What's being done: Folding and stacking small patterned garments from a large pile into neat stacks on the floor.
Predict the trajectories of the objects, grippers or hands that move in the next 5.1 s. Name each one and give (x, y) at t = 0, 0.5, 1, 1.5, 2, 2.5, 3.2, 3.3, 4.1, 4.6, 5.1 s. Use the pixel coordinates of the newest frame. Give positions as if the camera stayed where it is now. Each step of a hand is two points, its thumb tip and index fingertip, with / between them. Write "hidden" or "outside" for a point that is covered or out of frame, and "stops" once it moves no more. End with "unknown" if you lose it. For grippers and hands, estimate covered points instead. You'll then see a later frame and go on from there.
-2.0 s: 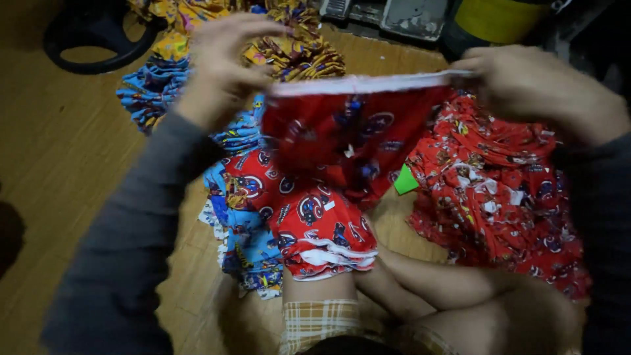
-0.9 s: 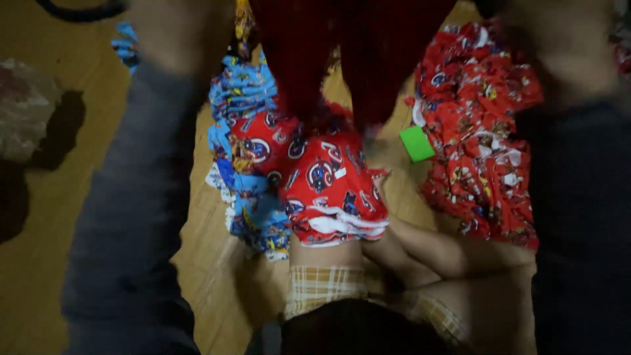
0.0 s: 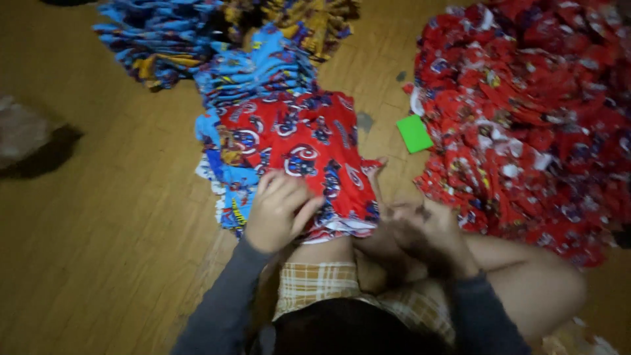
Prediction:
red patterned shorts: (320, 168) (317, 114) stops
red patterned shorts: hidden (575, 172) (617, 144) (530, 164) (430, 203) (325, 196) (330, 189) (302, 170) (311, 161) (306, 161) (313, 161)
small metal scissors: hidden hidden hidden (627, 164) (543, 179) hidden hidden hidden hidden hidden (422, 167)
left hand: (325, 205)/(313, 201) (362, 228)/(358, 182) (358, 227)/(352, 187) (459, 213)/(467, 178) (406, 186)/(406, 172) (266, 184)/(268, 178) (286, 174)/(284, 156) (243, 168)/(225, 137) (388, 167)/(385, 165) (386, 158)/(365, 158) (406, 153)/(405, 145)
right hand: (401, 220)/(403, 209) (540, 167)/(538, 168) (592, 147)/(592, 147) (608, 142)/(588, 143) (504, 165)/(501, 178) (379, 179)/(370, 181) (386, 197)/(385, 196) (400, 194)/(395, 199) (428, 181)/(423, 182) (411, 171)/(409, 169) (421, 164)/(416, 160)

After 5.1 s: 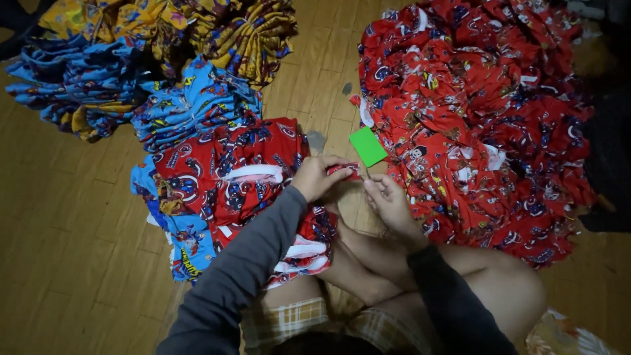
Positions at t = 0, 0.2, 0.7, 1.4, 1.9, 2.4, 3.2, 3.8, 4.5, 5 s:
small metal scissors: (369, 183) (366, 185) (370, 185) (377, 174) (379, 179) (381, 184) (383, 199) (382, 187) (381, 197) (381, 197)
left hand: (349, 174)/(348, 165) (352, 174)/(350, 166) (355, 182)/(355, 176) (334, 162)/(332, 154) (345, 179)/(344, 170) (345, 178)/(345, 169) (338, 164)/(342, 157) (345, 177)/(343, 161) (355, 189)/(356, 183) (352, 184)/(354, 167)

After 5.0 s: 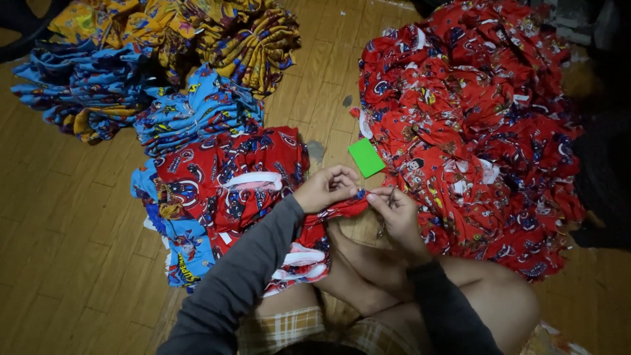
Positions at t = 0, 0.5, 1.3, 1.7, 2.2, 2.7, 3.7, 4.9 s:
red patterned shorts: (258, 203) (259, 203) (258, 204) (258, 204) (257, 204) (257, 204) (257, 203) (280, 208)
small metal scissors: (383, 207) (375, 204) (364, 201) (364, 201) (364, 199) (363, 200) (365, 199) hidden
left hand: (355, 193)/(357, 177) (357, 197)/(355, 189) (352, 197)/(356, 164) (355, 202)/(360, 164) (353, 195)/(355, 159) (351, 198)/(354, 159) (354, 198)/(352, 160) (283, 186)/(264, 179)
right hand: (368, 199)/(371, 192) (364, 200)/(367, 197) (363, 204)/(361, 199) (365, 203)/(358, 204) (363, 202)/(358, 204) (358, 202)/(355, 201) (359, 202)/(357, 199) (368, 192)/(364, 194)

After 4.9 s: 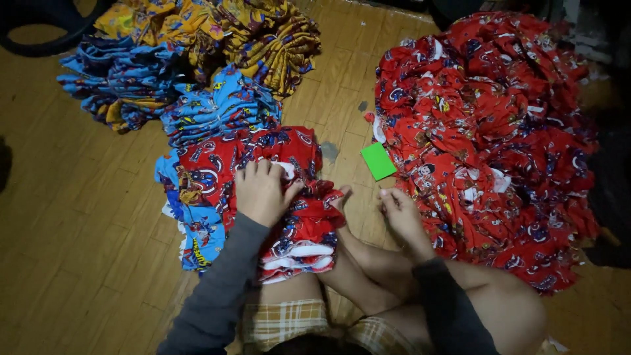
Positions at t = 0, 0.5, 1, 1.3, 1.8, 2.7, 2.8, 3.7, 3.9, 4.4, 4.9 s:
red patterned shorts: (296, 205) (299, 219) (316, 258) (404, 290) (478, 274) (489, 178) (479, 190) (258, 228) (273, 222) (288, 193) (288, 193)
left hand: (299, 185)/(281, 177) (321, 213)/(316, 210) (353, 240)/(351, 233) (394, 255)/(394, 246) (408, 206)/(392, 182) (418, 126)/(417, 114) (409, 125)/(419, 107) (240, 290)/(239, 284) (246, 294)/(242, 276) (355, 234)/(354, 215) (358, 259)/(361, 246)
right hand: (381, 195)/(377, 198) (358, 213)/(358, 198) (406, 201)/(399, 189) (456, 269)/(443, 242) (608, 246)/(616, 242) (615, 166)/(619, 139) (608, 157)/(605, 119) (337, 265)/(330, 258) (345, 276)/(340, 267) (382, 245)/(380, 253) (460, 192)/(451, 197)

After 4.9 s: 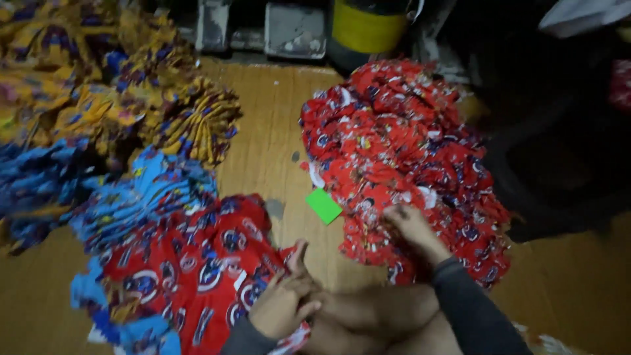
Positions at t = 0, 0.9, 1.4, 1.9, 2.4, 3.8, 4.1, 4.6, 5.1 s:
red patterned shorts: hidden (448, 191) (411, 229) (392, 216) (341, 240) (321, 242) stops
small metal scissors: hidden (460, 176) (466, 200) (472, 199) hidden (336, 235) (335, 235) (337, 233) (340, 236)
left hand: (315, 305)/(316, 291) (320, 289)/(321, 280) (334, 275)/(334, 248) (314, 225)/(311, 229) (304, 208)/(306, 202) (315, 225)/(308, 212) (317, 228)/(313, 212) (319, 231)/(304, 212) (316, 229)/(304, 200)
right hand: (389, 211)/(384, 218) (443, 184)/(435, 179) (445, 196)/(435, 190) (459, 186)/(455, 177) (365, 229)/(372, 221) (334, 241)/(333, 237) stops

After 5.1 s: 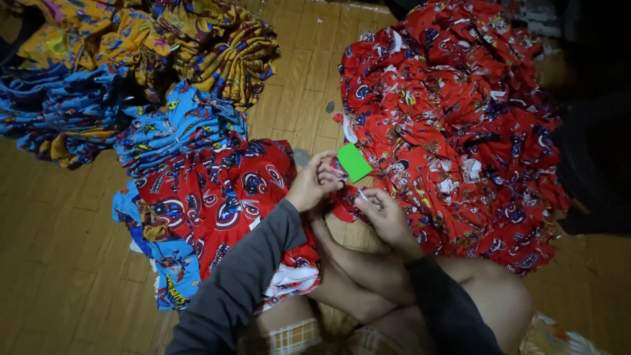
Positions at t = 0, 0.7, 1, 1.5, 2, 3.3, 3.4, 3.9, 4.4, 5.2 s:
red patterned shorts: (343, 200) (343, 201) (343, 201) (344, 203) (345, 203) (363, 204) (362, 206) (361, 208) (362, 208) (353, 209)
small metal scissors: (365, 197) (369, 204) (369, 204) (367, 206) (366, 204) (411, 184) (410, 187) (392, 192) (389, 195) (378, 198)
left hand: (342, 187)/(334, 156) (336, 184)/(323, 162) (339, 187)/(331, 170) (345, 197)/(339, 172) (345, 196)/(340, 171) (329, 172)/(327, 163) (328, 179)/(330, 172) (323, 167)/(327, 163) (331, 173)/(331, 170) (344, 184)/(343, 180)
right hand: (357, 201)/(357, 195) (351, 204)/(353, 195) (349, 204)/(350, 196) (350, 204)/(350, 198) (350, 204)/(352, 198) (396, 185)/(403, 186) (393, 189)/(403, 190) (387, 200)/(392, 197) (384, 204)/(388, 204) (384, 186)/(383, 178)

